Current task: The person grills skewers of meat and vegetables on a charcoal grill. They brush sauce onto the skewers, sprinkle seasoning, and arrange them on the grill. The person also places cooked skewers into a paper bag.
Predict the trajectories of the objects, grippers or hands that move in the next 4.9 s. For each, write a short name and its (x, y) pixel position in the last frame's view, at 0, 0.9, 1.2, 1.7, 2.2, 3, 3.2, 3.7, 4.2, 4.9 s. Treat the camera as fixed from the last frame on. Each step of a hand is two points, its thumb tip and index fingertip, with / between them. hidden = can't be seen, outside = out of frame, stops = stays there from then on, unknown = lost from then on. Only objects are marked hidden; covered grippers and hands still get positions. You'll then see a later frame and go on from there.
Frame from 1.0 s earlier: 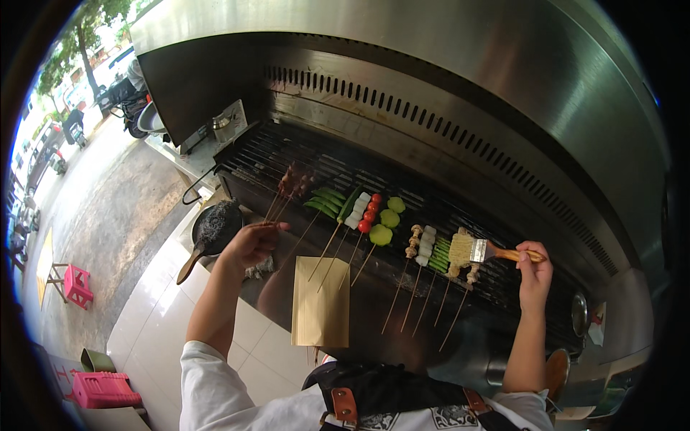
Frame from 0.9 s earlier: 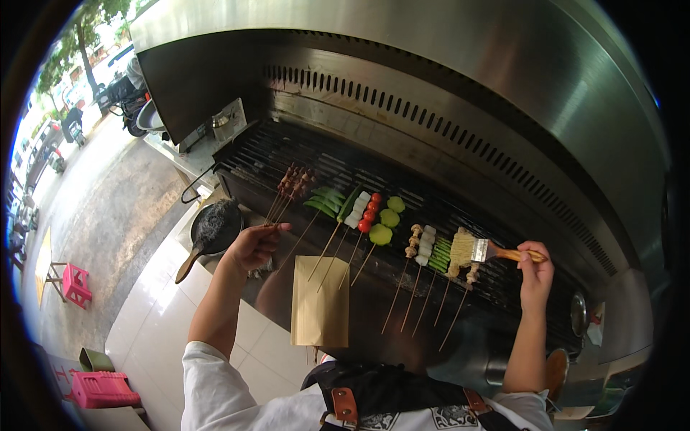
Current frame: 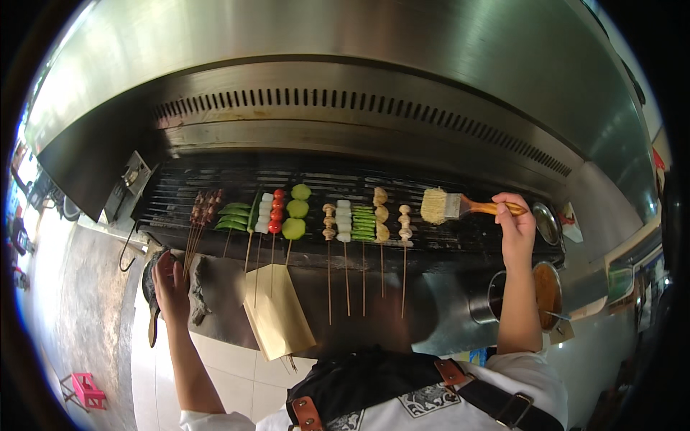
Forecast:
basting brush with wooden handle: (464, 206) (553, 230) (549, 230) stops
skewer of round yellow pieces: (381, 214) (381, 214) (381, 214) (381, 214) (381, 214) (377, 218) (377, 218) (377, 216) (473, 220) (476, 233)
skewer of thin green stalks: (363, 223) (363, 223) (363, 223) (363, 223) (367, 221) (360, 222) (360, 222) (363, 221) (459, 220) (464, 229)
left hand: (181, 263)/(175, 252) (379, 312)/(381, 311) (366, 307)/(366, 303) (333, 311)/(336, 304) (356, 300)/(361, 294) (372, 294)/(378, 289) (355, 302)/(366, 299) (331, 299)/(337, 292) (340, 299)/(346, 292) (336, 295)/(341, 287)
right hand: (498, 205)/(495, 200) (565, 237)/(566, 232) (554, 240)/(557, 235) (526, 269)/(515, 268) (437, 318)/(429, 320) (419, 333)/(411, 327) (402, 321)/(395, 295) (380, 276)/(370, 284) (460, 280)/(453, 284) (429, 322)/(410, 327)

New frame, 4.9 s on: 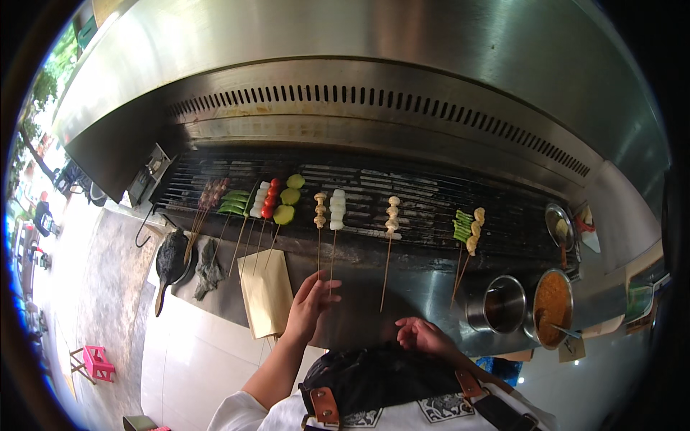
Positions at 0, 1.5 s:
browned mushroom skewer: (320, 210) (346, 216)
left hand: (319, 280)/(327, 274) (440, 279)/(444, 274)
right hand: (416, 321)/(398, 324) (556, 354)/(553, 353)

